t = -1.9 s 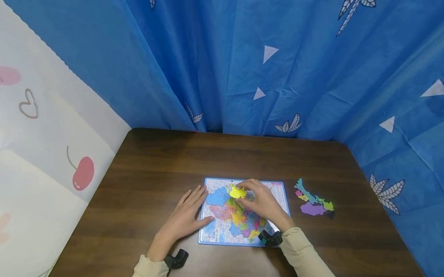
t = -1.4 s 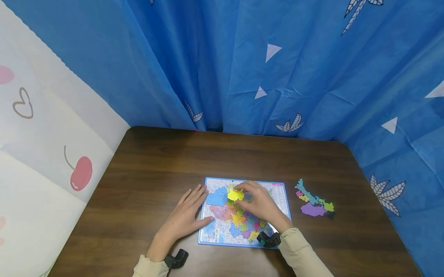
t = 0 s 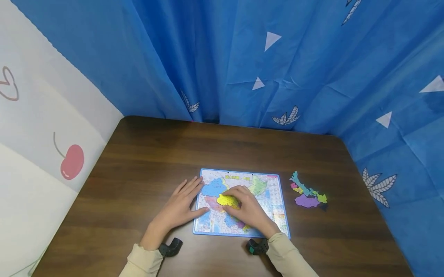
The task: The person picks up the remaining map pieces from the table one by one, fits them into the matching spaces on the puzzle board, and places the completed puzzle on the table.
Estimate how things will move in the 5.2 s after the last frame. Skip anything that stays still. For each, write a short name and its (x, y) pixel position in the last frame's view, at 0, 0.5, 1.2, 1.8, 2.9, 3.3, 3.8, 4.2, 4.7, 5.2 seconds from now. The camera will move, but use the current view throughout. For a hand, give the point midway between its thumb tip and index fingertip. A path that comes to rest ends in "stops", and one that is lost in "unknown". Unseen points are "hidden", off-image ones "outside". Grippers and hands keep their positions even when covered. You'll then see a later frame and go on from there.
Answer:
right hand: (222, 204) (222, 205) (223, 204) (227, 201) (226, 202) (226, 203) (238, 199) (260, 194) (275, 191) (287, 188)

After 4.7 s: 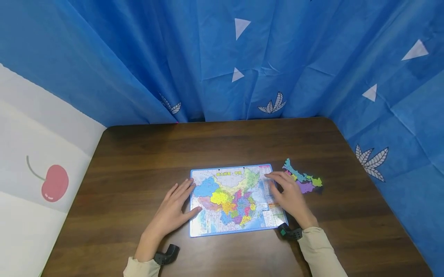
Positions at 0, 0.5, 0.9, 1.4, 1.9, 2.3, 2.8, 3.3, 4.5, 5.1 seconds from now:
large purple map piece: (305, 187) (305, 187) (305, 187) (299, 186) (300, 189) (300, 191) (298, 191) (297, 192) (290, 189) (277, 189)
right hand: (268, 182) (280, 178) (292, 173) (294, 178) (298, 183) (300, 187) (301, 188) (300, 188) (292, 186) (280, 185)

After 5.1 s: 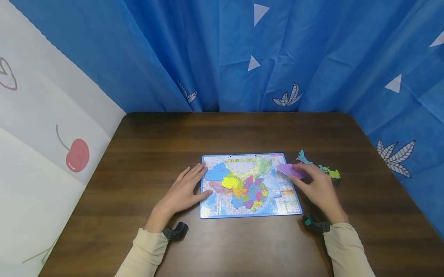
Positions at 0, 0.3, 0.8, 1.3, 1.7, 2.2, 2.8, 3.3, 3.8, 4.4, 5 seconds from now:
large purple map piece: (291, 171) (285, 170) (274, 170) (262, 170) (249, 172) (236, 178) (225, 182) (221, 187) (220, 187) stops
right hand: (294, 174) (288, 173) (274, 174) (260, 175) (248, 176) (234, 181) (224, 185) (218, 189) (216, 190) (217, 194) (218, 196)

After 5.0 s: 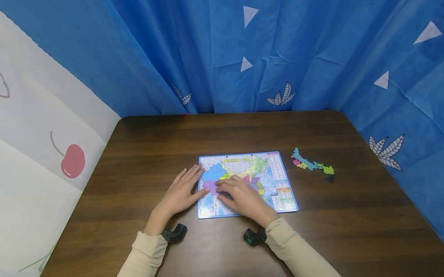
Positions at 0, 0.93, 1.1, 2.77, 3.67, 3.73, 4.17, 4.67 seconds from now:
right hand: (215, 197) (225, 197) (226, 197) (262, 175) (288, 166) (290, 166) (301, 163) (308, 162)

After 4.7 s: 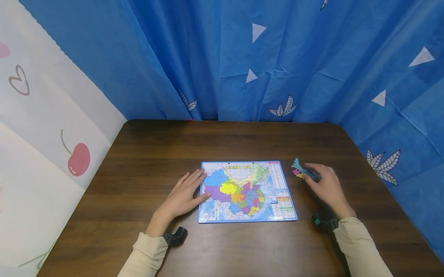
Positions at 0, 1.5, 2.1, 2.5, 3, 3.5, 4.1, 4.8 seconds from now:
long teal map piece: (304, 170) (302, 171) (303, 169) (301, 172) (301, 172) (300, 170) (298, 167) (287, 162)
right hand: (307, 171) (309, 177) (310, 175) (308, 178) (308, 178) (307, 178) (306, 174) (295, 169)

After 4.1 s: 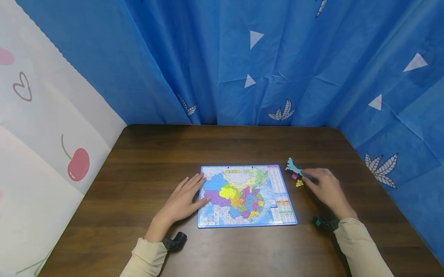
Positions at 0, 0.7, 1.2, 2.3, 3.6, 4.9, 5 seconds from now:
long teal map piece: (297, 170) (286, 165) (277, 167) (260, 174) (244, 184) (239, 185) (239, 185)
right hand: (305, 177) (294, 172) (284, 173) (268, 179) (255, 190) (248, 187) (248, 187)

